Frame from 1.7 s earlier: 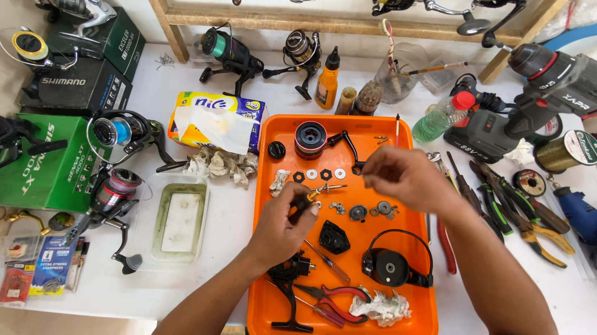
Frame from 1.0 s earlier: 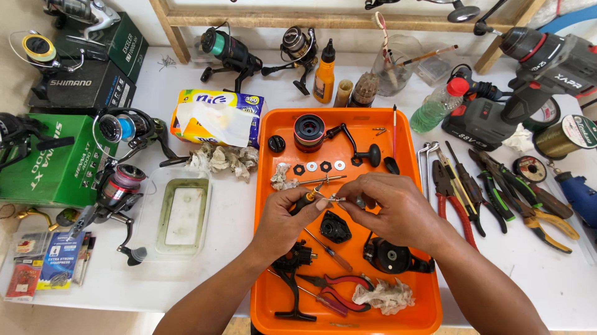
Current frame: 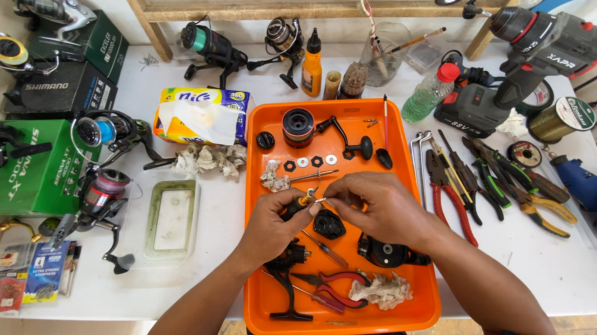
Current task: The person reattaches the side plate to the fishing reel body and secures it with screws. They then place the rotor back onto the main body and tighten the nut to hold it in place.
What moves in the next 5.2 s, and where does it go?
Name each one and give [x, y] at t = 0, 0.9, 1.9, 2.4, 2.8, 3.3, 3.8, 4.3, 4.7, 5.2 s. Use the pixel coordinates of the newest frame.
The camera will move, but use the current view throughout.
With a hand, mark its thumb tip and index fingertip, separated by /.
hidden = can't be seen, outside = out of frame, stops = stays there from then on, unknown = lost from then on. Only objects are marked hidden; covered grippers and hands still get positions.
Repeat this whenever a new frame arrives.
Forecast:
black and orange screwdriver: [297, 205] [270, 186] [259, 186] [259, 185] [255, 183] [249, 184] [260, 188] [259, 190] [235, 181] [263, 184]
black reel body with foot: [286, 258] [286, 258] [286, 258] [286, 258] [286, 258] [286, 258] [286, 258] [275, 254] [292, 222] [277, 253]
small silver metal pin: [320, 200] hidden hidden [354, 122] stops
left hand: [316, 206]/[320, 211] [278, 176]/[294, 180] [267, 171]/[281, 175] [273, 173]/[284, 180] [269, 170]/[279, 177] [267, 172]/[272, 179] [273, 182]/[287, 178] [274, 181]/[284, 179] [249, 169]/[262, 164] [277, 186]/[287, 171]
right hand: [332, 198]/[327, 195] [387, 125]/[389, 122] [349, 134]/[351, 126] [367, 262]/[361, 222] [388, 253]/[385, 216] [371, 235]/[372, 212] [363, 230]/[370, 195] [295, 269]/[287, 235] [310, 242]/[303, 197] [296, 268]/[291, 235]

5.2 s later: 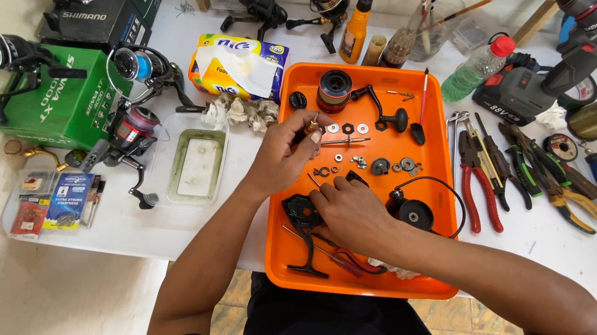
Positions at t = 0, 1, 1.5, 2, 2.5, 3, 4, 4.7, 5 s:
black and orange screwdriver: [304, 132] [340, 164] [455, 132] [435, 132] [447, 159] [388, 182] [371, 165] stops
black reel body with foot: [301, 210] [312, 212] [308, 211] [315, 207] [325, 166] [318, 163] [310, 157] stops
left hand: [318, 135]/[330, 122] [357, 176]/[351, 139] [333, 222]/[338, 175] [318, 227]/[317, 204] [330, 181]/[340, 155] [341, 159]/[337, 145] [336, 148]/[322, 136] [333, 144]/[318, 130] [336, 147]/[319, 130]
right hand: [317, 229]/[315, 196] [353, 164]/[352, 154] [455, 101]/[441, 102] [423, 137]/[418, 107] [437, 163]/[449, 134] [381, 183]/[379, 172] [372, 154]/[370, 162] [361, 157]/[358, 155] [357, 164]/[356, 159]

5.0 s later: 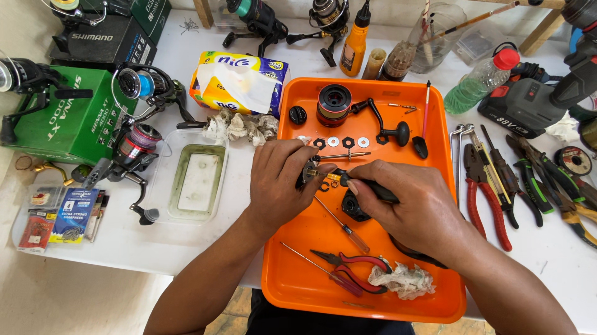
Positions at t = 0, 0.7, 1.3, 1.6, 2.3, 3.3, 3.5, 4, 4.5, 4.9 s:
black and orange screwdriver: [364, 185] [383, 194] [369, 197] [369, 198] [365, 199] [368, 195] [368, 192] [371, 191] [369, 185] [369, 185]
black reel body with foot: [307, 173] [314, 178] [317, 183] [319, 183] [320, 193] [322, 188] [322, 186] [322, 186] [320, 182] [319, 181]
left hand: [333, 166]/[315, 149] [340, 174]/[325, 155] [341, 172]/[331, 156] [342, 173]/[331, 159] [333, 175]/[329, 174] [338, 186]/[334, 168] [349, 207]/[337, 163] [341, 201]/[333, 161] [339, 196]/[329, 156] [340, 197]/[329, 157]
right hand: [353, 184]/[352, 179] [373, 196]/[367, 182] [359, 198]/[355, 188] [358, 199]/[355, 190] [357, 215]/[345, 204] [358, 196]/[366, 185] [363, 192]/[368, 182] [366, 199]/[370, 173] [369, 186]/[367, 167] [371, 191]/[367, 176]

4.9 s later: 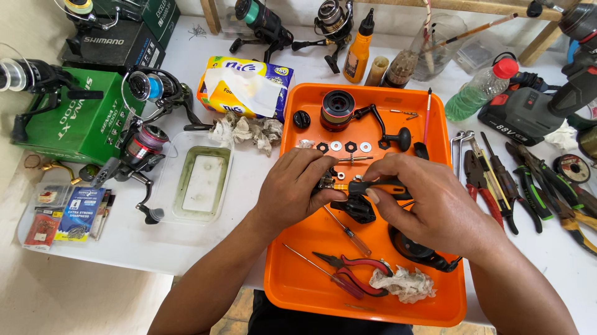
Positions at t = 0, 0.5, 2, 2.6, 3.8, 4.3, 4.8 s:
right hand: [374, 194]/[371, 179] [370, 195]/[376, 179] [370, 195]/[371, 169] [383, 208]/[374, 155] [371, 194]/[371, 162] [376, 190]/[371, 161] [371, 188]/[367, 160]

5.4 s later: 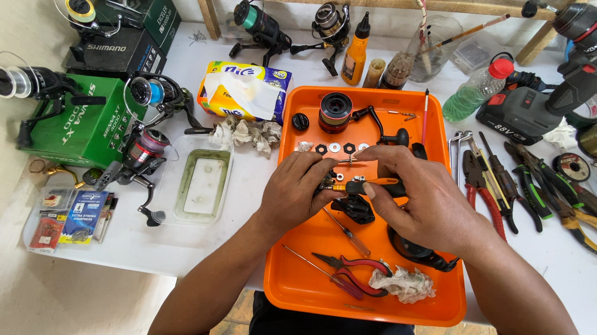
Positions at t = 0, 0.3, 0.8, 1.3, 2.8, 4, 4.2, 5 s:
right hand: [368, 187]/[360, 153] [368, 189]/[361, 155] [369, 198]/[359, 164] [374, 182]/[373, 173] [369, 184]/[368, 177] [372, 177]/[377, 172] [371, 176]/[377, 175] [363, 190]/[363, 176]

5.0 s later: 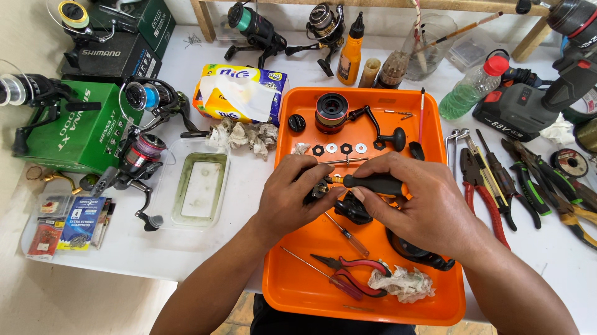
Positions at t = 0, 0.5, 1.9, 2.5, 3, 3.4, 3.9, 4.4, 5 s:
right hand: [358, 191]/[358, 177] [359, 193]/[359, 177] [365, 186]/[369, 171] [356, 195]/[363, 177] [369, 181]/[366, 165] [366, 184]/[366, 166] [365, 191]/[367, 172] [366, 187]/[365, 164] [361, 193]/[361, 174]

